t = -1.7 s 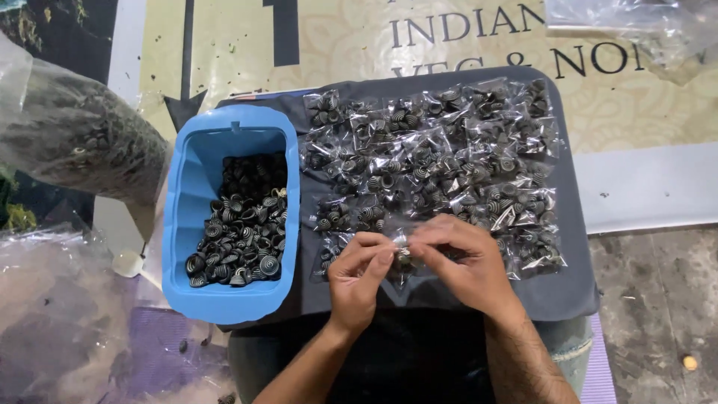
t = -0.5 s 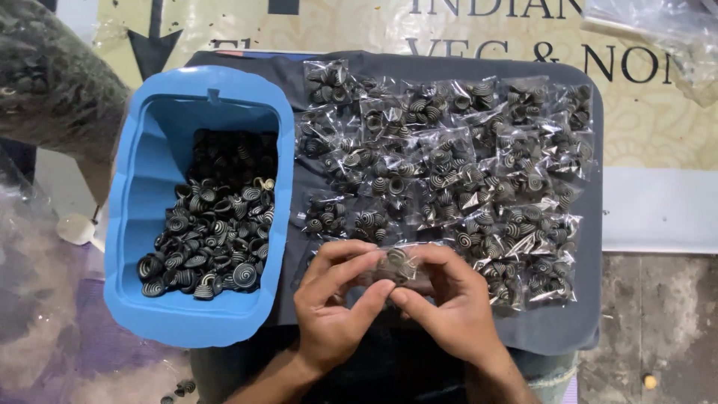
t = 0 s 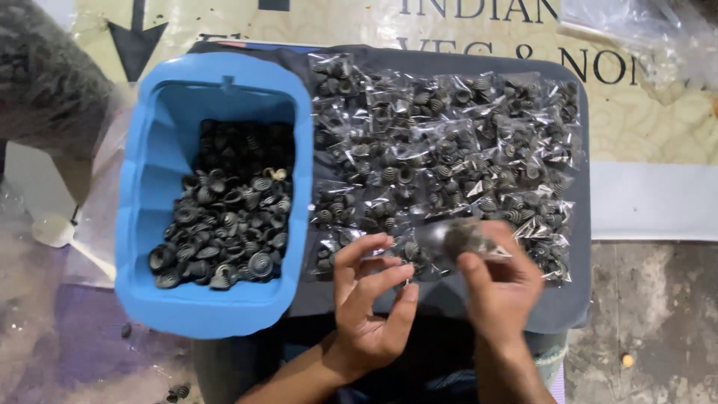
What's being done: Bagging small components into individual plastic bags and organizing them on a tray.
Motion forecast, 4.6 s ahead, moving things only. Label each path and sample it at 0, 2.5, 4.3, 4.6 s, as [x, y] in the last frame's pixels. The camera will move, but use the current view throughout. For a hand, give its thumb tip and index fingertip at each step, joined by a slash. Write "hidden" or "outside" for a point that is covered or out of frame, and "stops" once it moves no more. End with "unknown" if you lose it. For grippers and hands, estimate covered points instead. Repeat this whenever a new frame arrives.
right hand: [459, 259]/[470, 233] [358, 371]/[347, 347] stops

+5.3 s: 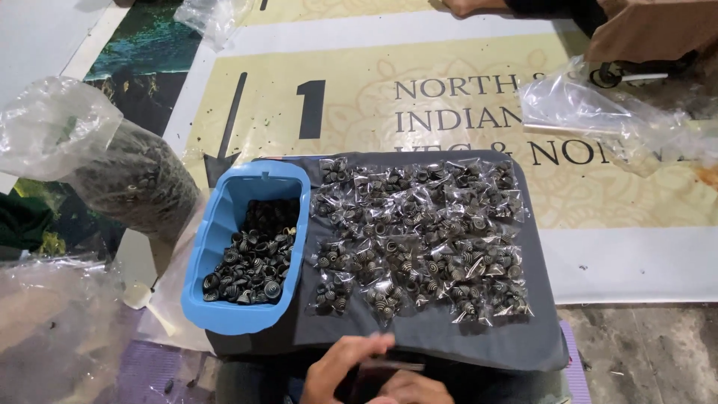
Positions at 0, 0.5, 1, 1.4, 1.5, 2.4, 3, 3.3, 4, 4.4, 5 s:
small clear plastic bag: [393, 367] [421, 305] [441, 307] [434, 294] [428, 287] [427, 292] [432, 297] [428, 284] [405, 289] [443, 302] [404, 282]
left hand: [381, 387]/[394, 363] [418, 325]/[409, 320] [419, 307]/[415, 304] [416, 303]/[421, 290] [418, 297]/[413, 296] [419, 299]/[417, 281] [409, 295]/[409, 292] [412, 298]/[408, 267] [414, 296]/[393, 250] [426, 308]/[435, 272] [393, 291]/[387, 262]
right hand: outside [465, 359]/[465, 331] [448, 321]/[470, 288] [446, 305]/[449, 295] [455, 302]/[469, 280] [438, 303]/[438, 292] [442, 311]/[442, 297] [447, 300]/[437, 293] [438, 317]/[420, 296] [438, 321]/[425, 307] [409, 303]/[402, 275]

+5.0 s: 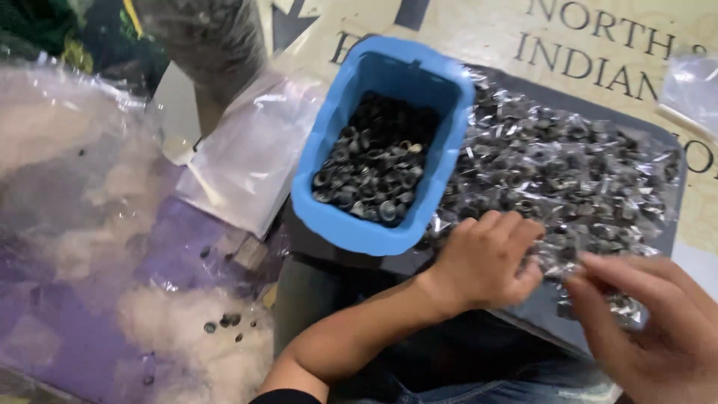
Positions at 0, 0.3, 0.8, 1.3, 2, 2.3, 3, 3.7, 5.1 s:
small clear plastic bag: [550, 258] hidden hidden hidden hidden [544, 240] [539, 241] [531, 234] hidden
pinch of black striped components: hidden hidden [381, 145] [366, 146] [517, 153] [597, 229] [571, 230] hidden hidden
left hand: [527, 262]/[532, 230] [520, 270]/[529, 237] [517, 257]/[519, 252] [523, 260]/[516, 252] [522, 249]/[530, 220] [525, 247]/[532, 213] [537, 242]/[540, 220] [531, 249]/[536, 226] [499, 244]/[510, 233]
right hand: [570, 287]/[587, 258] [387, 170]/[374, 131] [373, 155]/[372, 140] [368, 150]/[361, 138] [515, 173]/[507, 156] [610, 243]/[602, 227] [574, 245]/[560, 224] [543, 228]/[538, 202] [381, 158]/[381, 152]

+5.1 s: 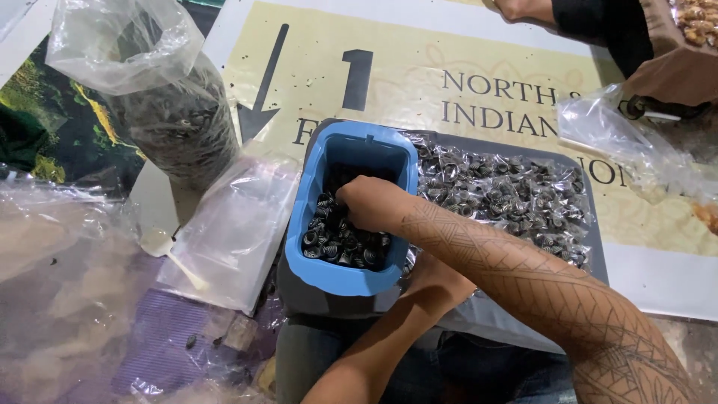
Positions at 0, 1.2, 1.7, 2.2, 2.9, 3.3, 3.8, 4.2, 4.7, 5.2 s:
pinch of black striped components: hidden [499, 201] [515, 229] [504, 237] hidden hidden hidden hidden hidden hidden
left hand: [461, 266]/[467, 255] [477, 254]/[474, 231] [478, 253]/[473, 233] [482, 252]/[476, 233] [480, 251]/[474, 235] [470, 266]/[470, 252] [462, 264]/[463, 259] [460, 261]/[461, 251] [458, 265]/[458, 251] [464, 266]/[464, 247]
right hand: [349, 212]/[347, 207] [501, 212]/[485, 203] [527, 233]/[511, 234] [509, 241]/[493, 237] [487, 232]/[482, 224] [354, 219]/[347, 200] [346, 194]/[336, 183] [354, 195]/[337, 182] [351, 184]/[336, 179] [334, 184]/[323, 176]

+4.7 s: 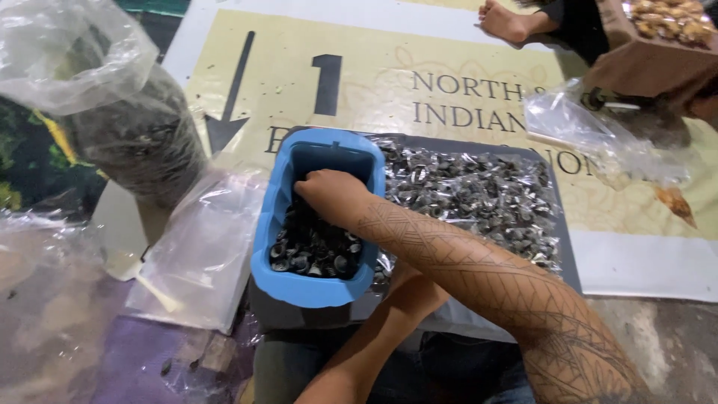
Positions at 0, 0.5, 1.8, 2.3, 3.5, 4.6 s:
small clear plastic bag: hidden hidden [443, 234] [425, 242] [425, 236] [447, 249]
pinch of black striped components: hidden hidden [466, 216] [326, 200] hidden hidden
left hand: [431, 263]/[430, 248] [437, 263]/[435, 244] [434, 251]/[434, 221] [435, 247]/[430, 226] [437, 238]/[423, 224] [455, 263]/[448, 245]
right hand: [319, 190]/[303, 187] [300, 192]/[288, 185] [464, 227]/[451, 214] [327, 210]/[313, 203] [448, 234]/[446, 216] [457, 233]/[453, 229]

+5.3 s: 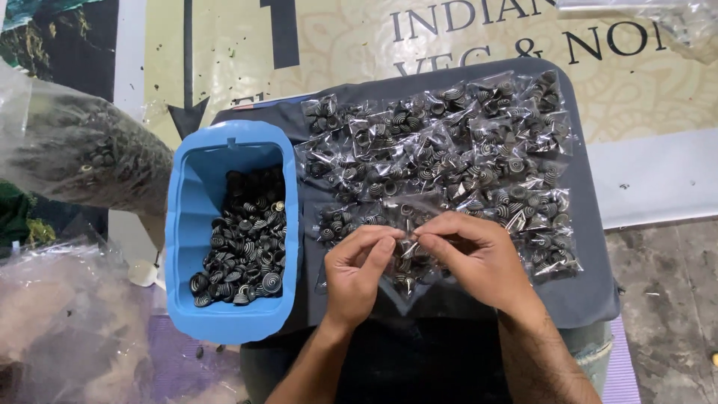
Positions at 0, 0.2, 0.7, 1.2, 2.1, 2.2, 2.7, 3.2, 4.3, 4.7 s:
small clear plastic bag: [407, 247] [407, 247] [406, 250] [405, 229] [375, 223] [383, 229] [392, 245] [401, 250] [403, 250] [403, 258]
left hand: [394, 241]/[401, 237] [396, 242]/[398, 237] [381, 246]/[396, 248] [400, 250]/[383, 220] [365, 244]/[375, 227] [375, 248]/[383, 227] [382, 261]/[378, 244] [389, 267]/[389, 255] [397, 269]/[392, 240] [399, 274]/[392, 249]
right hand: [422, 242]/[419, 234] [422, 238]/[417, 236] [427, 235]/[419, 246] [415, 250]/[426, 194] [418, 284]/[399, 260] [421, 270]/[431, 236] [405, 272]/[407, 245] [405, 272]/[406, 236] [410, 265]/[417, 240] [407, 269]/[406, 254]

